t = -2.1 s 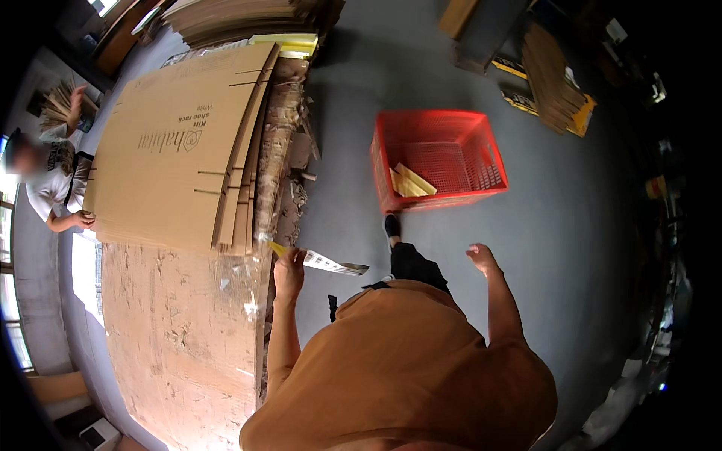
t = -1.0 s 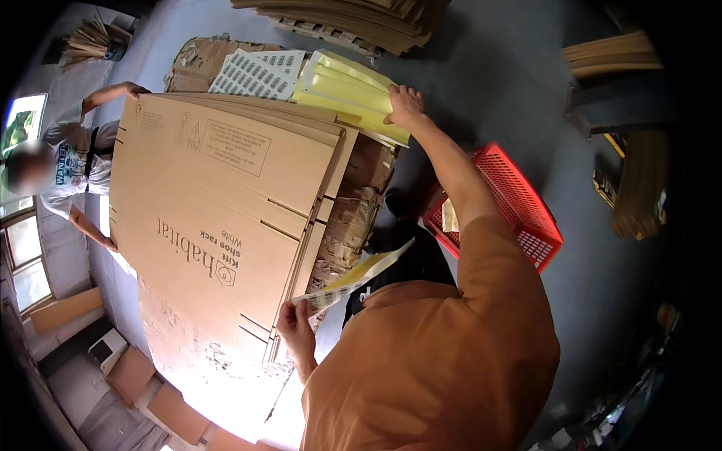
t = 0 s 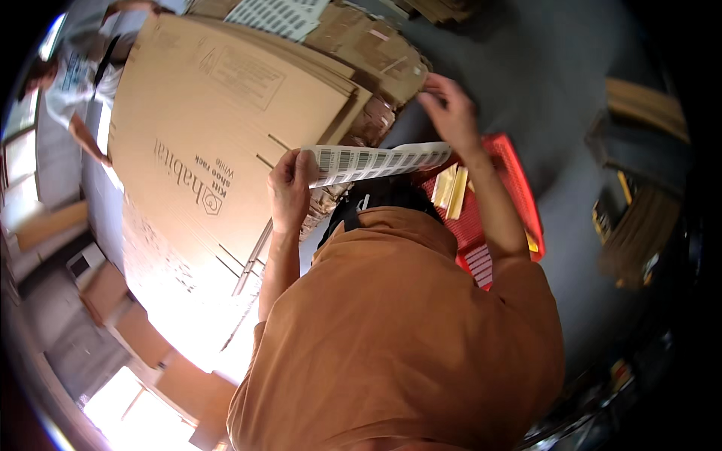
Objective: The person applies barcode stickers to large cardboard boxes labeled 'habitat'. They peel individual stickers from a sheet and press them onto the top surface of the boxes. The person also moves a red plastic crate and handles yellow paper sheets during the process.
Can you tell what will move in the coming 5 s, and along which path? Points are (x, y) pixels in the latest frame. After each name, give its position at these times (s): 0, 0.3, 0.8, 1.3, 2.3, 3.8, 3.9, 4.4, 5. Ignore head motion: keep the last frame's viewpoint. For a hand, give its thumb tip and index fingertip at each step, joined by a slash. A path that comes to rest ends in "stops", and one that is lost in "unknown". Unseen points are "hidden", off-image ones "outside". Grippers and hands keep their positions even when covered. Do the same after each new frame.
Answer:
barcode sticker sheet: (376, 162) (327, 154) (284, 164) (318, 156) (328, 212) (309, 202) (308, 199) (292, 167) (316, 158)
barcode sticker: hidden hidden hidden (246, 107) (226, 117) hidden hidden hidden hidden
barcode sticker: hidden hidden hidden (255, 92) (275, 177) hidden hidden hidden hidden
left hand: (305, 152)/(311, 155) (264, 168)/(277, 168) (239, 173)/(252, 170) (273, 137)/(270, 137) (296, 213)/(291, 209) (265, 193)/(252, 177) (265, 186)/(253, 171) (259, 163)/(254, 159) (269, 129)/(254, 116)
right hand: (423, 105)/(427, 86) (291, 158)/(278, 150) (240, 173)/(236, 169) (236, 102)/(239, 99) (271, 167)/(270, 149) (296, 184)/(290, 175) (282, 178)/(278, 169) (244, 157)/(243, 152) (245, 104)/(248, 101)

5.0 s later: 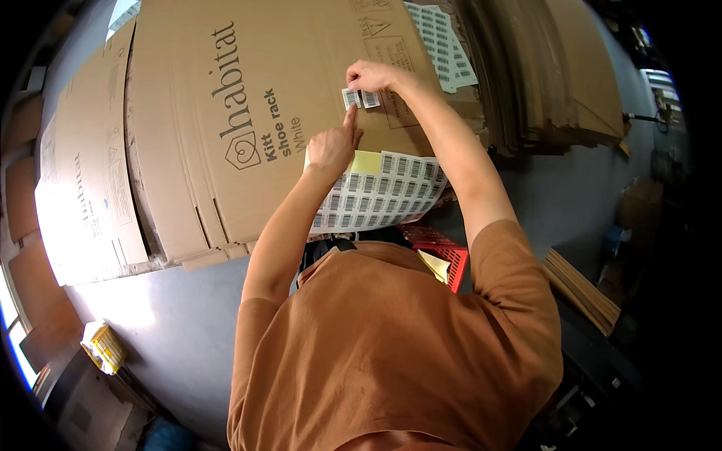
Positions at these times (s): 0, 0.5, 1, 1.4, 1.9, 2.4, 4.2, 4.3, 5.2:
barcode sticker sheet: (375, 192) (366, 213) (337, 238) (338, 237) (344, 227) (346, 215) (326, 230) (325, 230) (323, 224)
barcode sticker: (370, 98) (360, 105) (319, 177) (322, 178) (324, 191) (324, 191) hidden hidden hidden
left hand: (357, 133)/(352, 108) (340, 173)/(337, 156) (310, 204)/(305, 195) (319, 199)/(316, 181) (322, 190)/(324, 181) (343, 171)/(346, 161) (318, 202)/(317, 195) (318, 202)/(316, 195) (318, 194)/(312, 175)
right hand: (350, 87)/(351, 86) (364, 96)/(372, 80) (330, 165)/(337, 152) (336, 162)/(352, 147) (367, 220)/(365, 202) (365, 189)/(365, 180) (346, 164)/(354, 151) (343, 165)/(352, 152) (359, 196)/(362, 178)

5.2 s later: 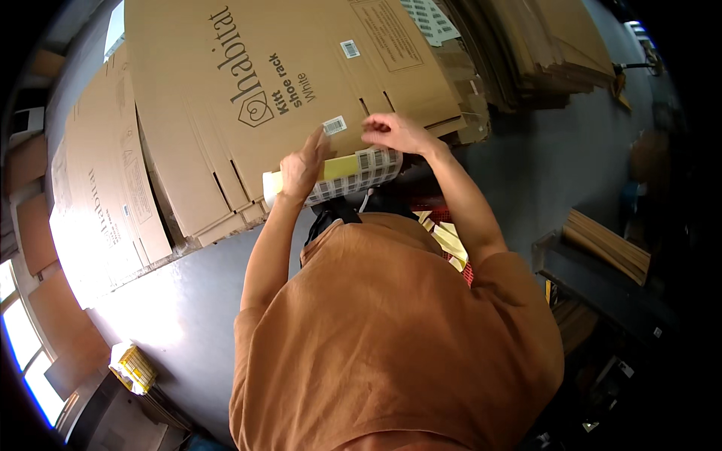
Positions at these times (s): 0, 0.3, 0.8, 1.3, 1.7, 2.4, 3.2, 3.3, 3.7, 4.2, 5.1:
barcode sticker sheet: (336, 176) (337, 167) (351, 156) (347, 144) (338, 148) (340, 146) (319, 187) (320, 186) (326, 176) (331, 167) (322, 151)
barcode sticker: hidden hidden hidden hidden (367, 55) (359, 51) (338, 125) (337, 126) (335, 126) (335, 126) hidden
left hand: (326, 146)/(318, 129) (333, 128)/(326, 108) (357, 116)/(360, 103) (345, 102)/(343, 95) (347, 97)/(346, 80) (355, 98)/(350, 80) (334, 152)/(335, 132) (334, 152)/(334, 132) (331, 147)/(328, 133) (363, 127)/(352, 134) (363, 94)/(354, 75)
right hand: (366, 138)/(366, 125) (383, 151)/(378, 138) (389, 123)/(388, 113) (377, 91)/(376, 86) (349, 48)/(351, 48) (350, 44)/(354, 31) (343, 121)/(350, 108) (342, 122)/(349, 107) (368, 128)/(370, 119) (385, 132)/(385, 125) (345, 54)/(346, 55)

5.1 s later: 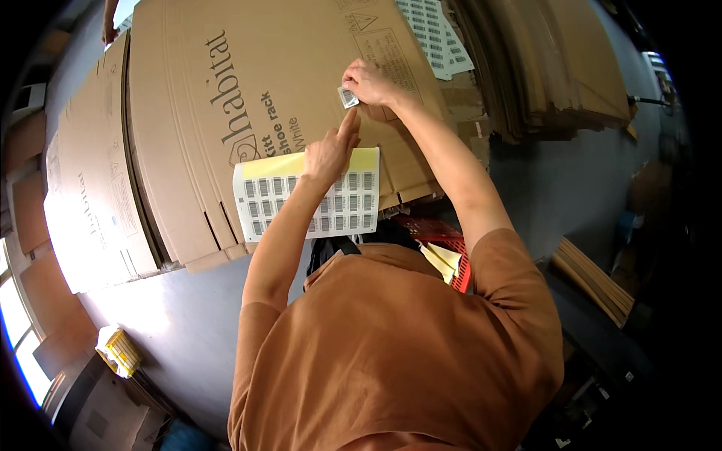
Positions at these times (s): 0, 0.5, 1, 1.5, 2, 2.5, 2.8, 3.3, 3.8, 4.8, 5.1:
barcode sticker sheet: (309, 194) (326, 188) (318, 192) (312, 179) (349, 207) (359, 229) (341, 233) (340, 240) (325, 249) (241, 285) (194, 301)
barcode sticker: (347, 97) (346, 97) (114, 218) stops
barcode sticker: hidden hidden hidden hidden hidden hidden hidden hidden hidden (186, 303) (149, 317)
left hand: (358, 135)/(351, 112) (365, 129)/(353, 105) (309, 128)/(303, 117) (258, 187)/(238, 160) (292, 195)/(289, 189) (309, 188)/(313, 198) (286, 195)/(295, 204) (293, 196)/(299, 213) (280, 208)/(288, 218) (216, 276)/(215, 268) (181, 298)/(183, 293)
right hand: (344, 84)/(346, 83) (342, 88)/(345, 76) (355, 158)/(347, 123) (369, 145)/(364, 125) (420, 181)/(422, 182) (326, 197)/(329, 189) (302, 207)/(305, 205) (308, 215)/(311, 212) (296, 229)/(299, 226) (193, 285)/(198, 284) (157, 302)/(161, 301)

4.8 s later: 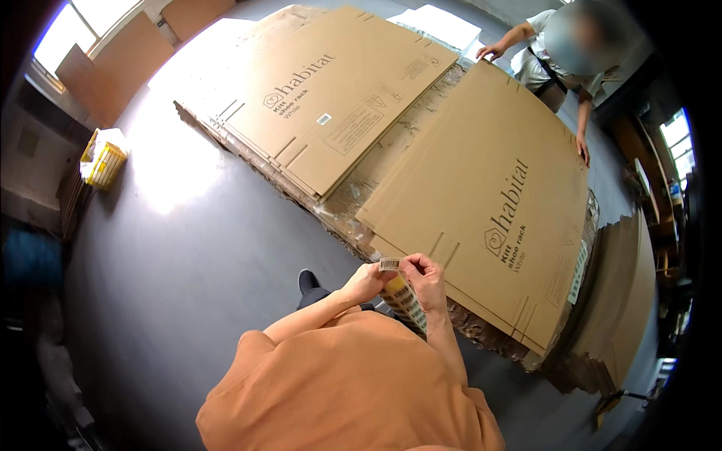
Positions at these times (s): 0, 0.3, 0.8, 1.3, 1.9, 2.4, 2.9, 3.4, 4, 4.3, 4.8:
barcode sticker sheet: (404, 300) (325, 260) (270, 208) (245, 169) (246, 177) (251, 183) (319, 292) (397, 347) (486, 332) (510, 334) (512, 330)
barcode sticker: (389, 265) (301, 217) (277, 152) (275, 136) (275, 136) (269, 130) (269, 130) (269, 130) hidden hidden hidden
barcode sticker: hidden hidden hidden hidden hidden hidden hidden hidden (561, 289) (544, 265) (545, 266)
barcode sticker: hidden hidden hidden hidden hidden hidden hidden hidden (550, 305) (539, 273) (533, 273)
left hand: (394, 273)/(395, 267) (313, 243)/(315, 241) (260, 196)/(259, 197) (251, 155)/(251, 156) (264, 157)/(261, 157) (262, 148)/(263, 155) (333, 255)/(336, 254) (424, 310)/(424, 307) (500, 298)/(494, 298) (522, 300)/(519, 296) (527, 288)/(522, 283)
right hand: (402, 261)/(400, 264) (323, 221)/(322, 224) (286, 158)/(286, 162) (284, 143)/(284, 148) (285, 146)/(289, 152) (257, 182)/(267, 186) (323, 297)/(334, 295) (426, 333)/(429, 334) (556, 290)/(553, 290) (539, 261)/(537, 261) (536, 259)/(536, 257)

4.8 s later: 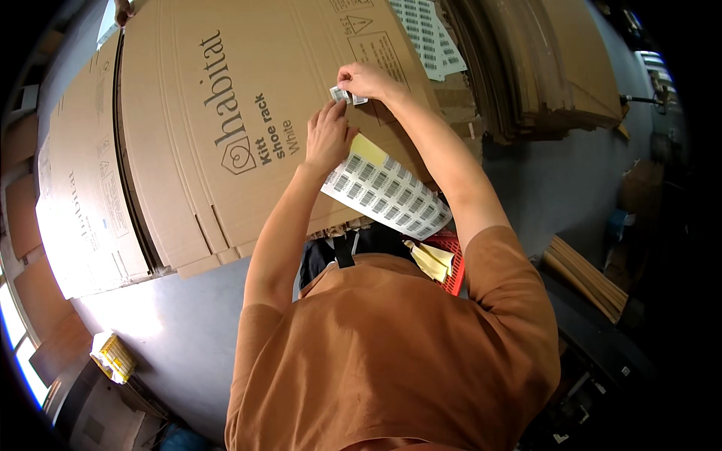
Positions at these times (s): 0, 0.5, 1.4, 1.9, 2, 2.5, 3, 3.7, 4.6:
barcode sticker sheet: (384, 188) (354, 240) (353, 233) (347, 227) (347, 231) (351, 224) (352, 193) (367, 177) (322, 233)
barcode sticker: (359, 98) (326, 169) (316, 175) (310, 188) hidden hidden hidden hidden hidden
barcode sticker: hidden hidden hidden hidden hidden hidden (350, 139) (343, 102) (345, 99)
barcode sticker: hidden hidden hidden hidden hidden hidden (365, 145) (361, 100) (320, 183)
left hand: (356, 130)/(346, 128) (324, 219)/(319, 215) (334, 206)/(326, 200) (288, 206)/(291, 211) (287, 208)/(288, 211) (332, 188)/(333, 176) (322, 157)/(317, 151) (352, 132)/(344, 109) (306, 208)/(300, 207)
right hand: (341, 85)/(342, 79) (335, 163)/(343, 140) (329, 132)/(342, 107) (354, 226)/(352, 199) (358, 226)/(356, 206) (355, 208)/(355, 199) (363, 130)/(362, 128) (345, 90)/(344, 90) (330, 177)/(338, 161)

